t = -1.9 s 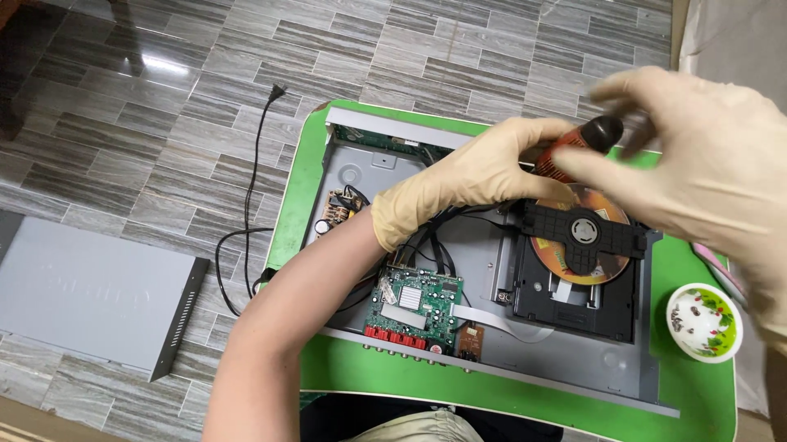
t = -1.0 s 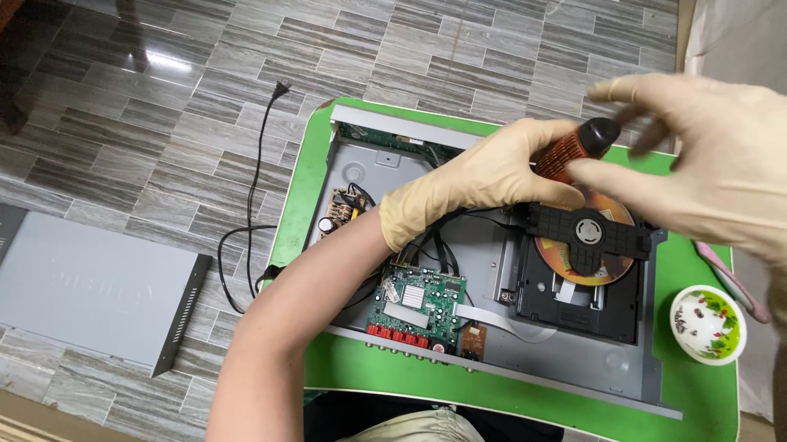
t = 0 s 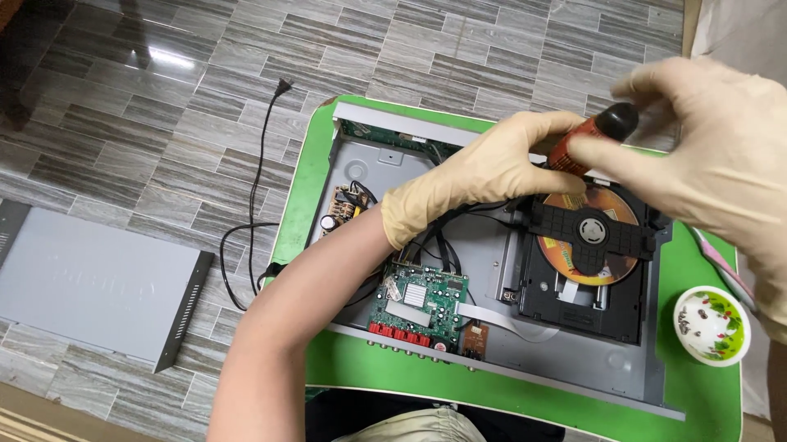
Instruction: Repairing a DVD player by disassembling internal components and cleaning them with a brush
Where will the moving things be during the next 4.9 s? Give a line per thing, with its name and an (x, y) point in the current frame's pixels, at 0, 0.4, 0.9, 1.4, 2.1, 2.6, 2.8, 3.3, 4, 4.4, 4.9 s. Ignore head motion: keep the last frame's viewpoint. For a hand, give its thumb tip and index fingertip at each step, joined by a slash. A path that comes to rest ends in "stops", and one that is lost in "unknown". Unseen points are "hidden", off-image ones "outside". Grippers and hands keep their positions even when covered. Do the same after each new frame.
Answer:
right hand: (589, 146)/(619, 91) (596, 135)/(615, 117) (589, 149)/(614, 95) (613, 153)/(607, 110) (589, 148)/(608, 101) (601, 163)/(610, 129) (584, 156)/(603, 134) (598, 158)/(612, 127) (574, 163)/(603, 134) (568, 151)/(603, 135) (594, 168)/(599, 141)

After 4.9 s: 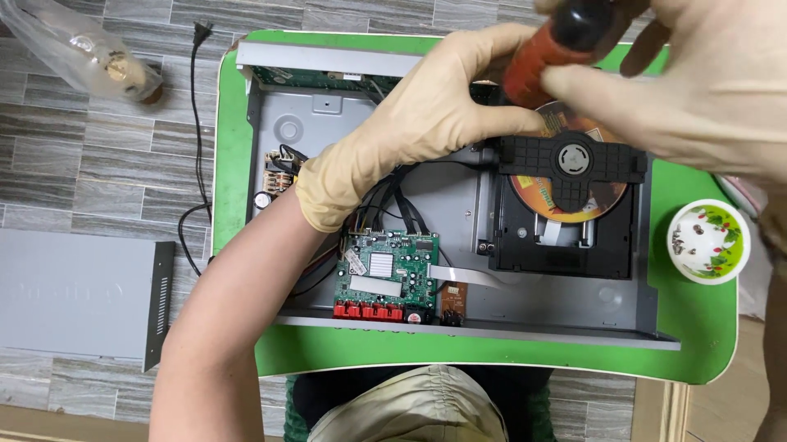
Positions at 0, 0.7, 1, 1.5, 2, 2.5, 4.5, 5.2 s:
red and black screwdriver: (545, 59) (549, 60) (551, 64) (549, 64) (558, 64) (543, 78) outside (727, 363)
green lap table: (472, 204) (472, 204) (472, 204) (472, 204) (472, 204) (472, 204) (472, 204) (477, 223)
left hand: (534, 131)/(561, 62) (542, 134)/(566, 62) (541, 134)/(566, 54) (541, 131)/(567, 58) (545, 136)/(571, 59) (547, 141)/(562, 82) (705, 246)/(700, 244) (162, 294)/(183, 274)
right hand: (559, 78)/(564, 38) (560, 66)/(568, 34) (553, 76)/(573, 32) (584, 75)/(577, 18) (547, 71)/(563, 42) (567, 97)/(558, 31) outside (714, 331)/(705, 307)

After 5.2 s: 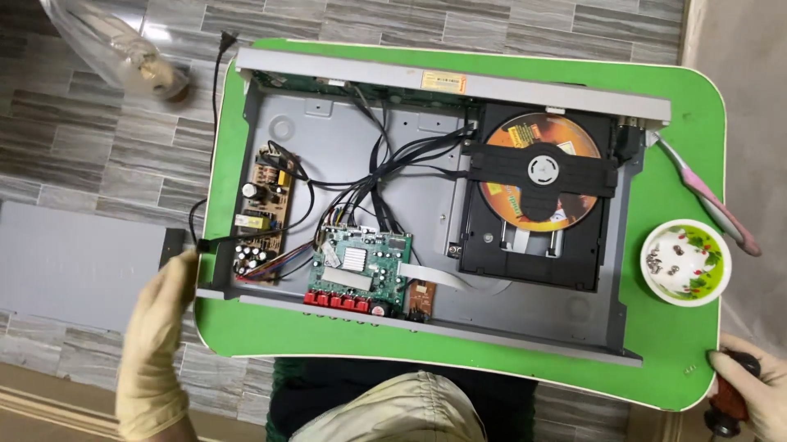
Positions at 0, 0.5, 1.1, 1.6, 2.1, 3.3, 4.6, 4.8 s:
red and black screwdriver: (730, 395) (719, 396) (758, 399) (711, 286) (611, 48) (542, 65) (567, 88) (568, 75)
open DVD player chassis: (428, 206) (428, 206) (428, 206) (428, 206) (428, 206) (448, 198) (436, 202) (438, 204)
left hand: (173, 262)/(195, 249) (220, 276)/(219, 251) (235, 266)/(235, 242) (187, 254)/(171, 201) (379, 111)/(403, 78) (482, 82)/(509, 71) (476, 85)/(494, 70) (471, 92)/(497, 74)
right hand: (719, 361)/(711, 336) (711, 364)/(708, 341) (742, 367)/(741, 343) unknown

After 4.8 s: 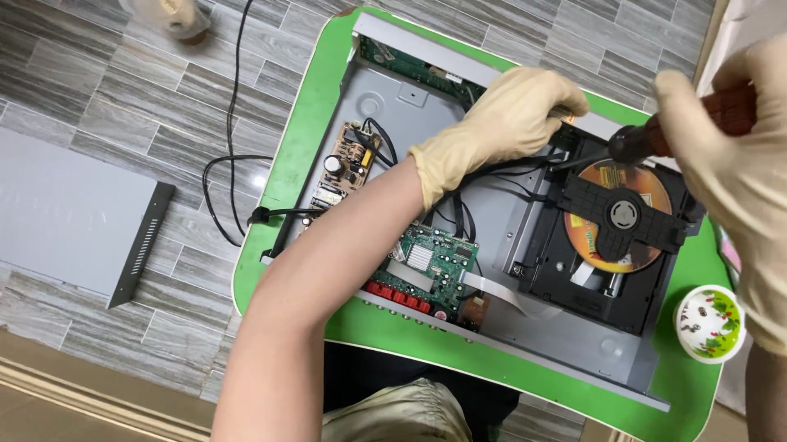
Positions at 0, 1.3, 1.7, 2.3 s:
open DVD player chassis: (487, 216) (503, 218) (523, 204) (517, 220)
left hand: (555, 119)/(582, 108) (558, 112)/(578, 103) (455, 322)/(450, 276) (441, 332)/(443, 311)

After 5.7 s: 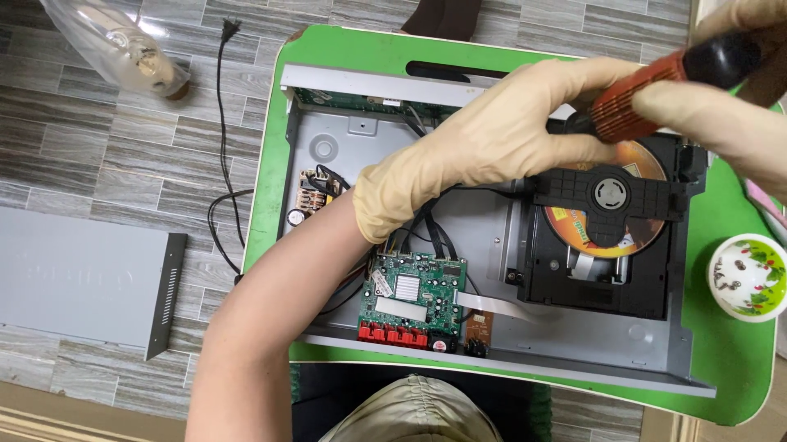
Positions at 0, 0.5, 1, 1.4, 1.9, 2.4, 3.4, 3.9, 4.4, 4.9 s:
red and black screwdriver: (633, 104) (640, 99) (644, 91) (641, 99) (641, 109) (648, 102) (643, 103) (647, 105) (638, 100) (645, 96)
left hand: (607, 158)/(656, 88) (604, 159)/(654, 85) (611, 156)/(653, 86) (623, 168)/(658, 89) (612, 166)/(653, 84) (636, 174)/(659, 89) (623, 165)/(653, 77) (623, 168)/(656, 74) (624, 166)/(648, 74) (615, 164)/(642, 76)
right hand: (660, 110)/(643, 76) (687, 114)/(689, 20) (655, 125)/(700, 15) (651, 128)/(684, 42) (672, 139)/(673, 48) (682, 125)/(698, 35) (680, 128)/(690, 20) (683, 132)/(684, 53) (674, 129)/(682, 29) (634, 132)/(685, 21)

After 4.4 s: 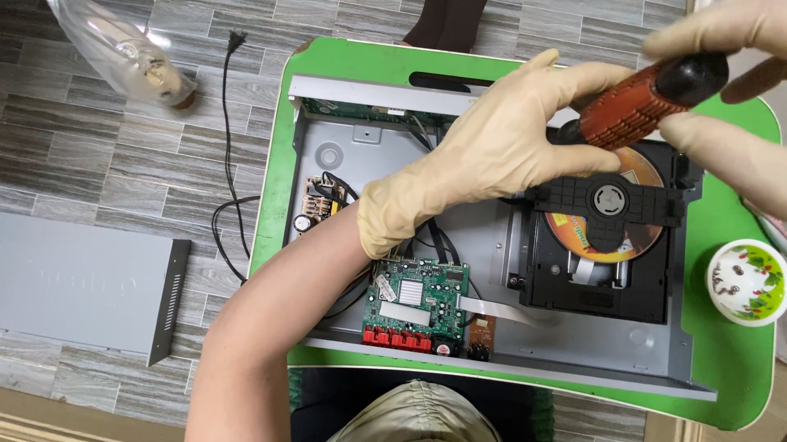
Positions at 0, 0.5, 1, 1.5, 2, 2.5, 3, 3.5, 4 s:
right hand: (660, 135)/(664, 41) (623, 138)/(665, 34) (636, 131)/(663, 49) (643, 121)/(666, 43) (639, 136)/(669, 42) (619, 127)/(671, 53) (617, 130)/(662, 50) (628, 130)/(658, 55) (623, 134)/(654, 50)

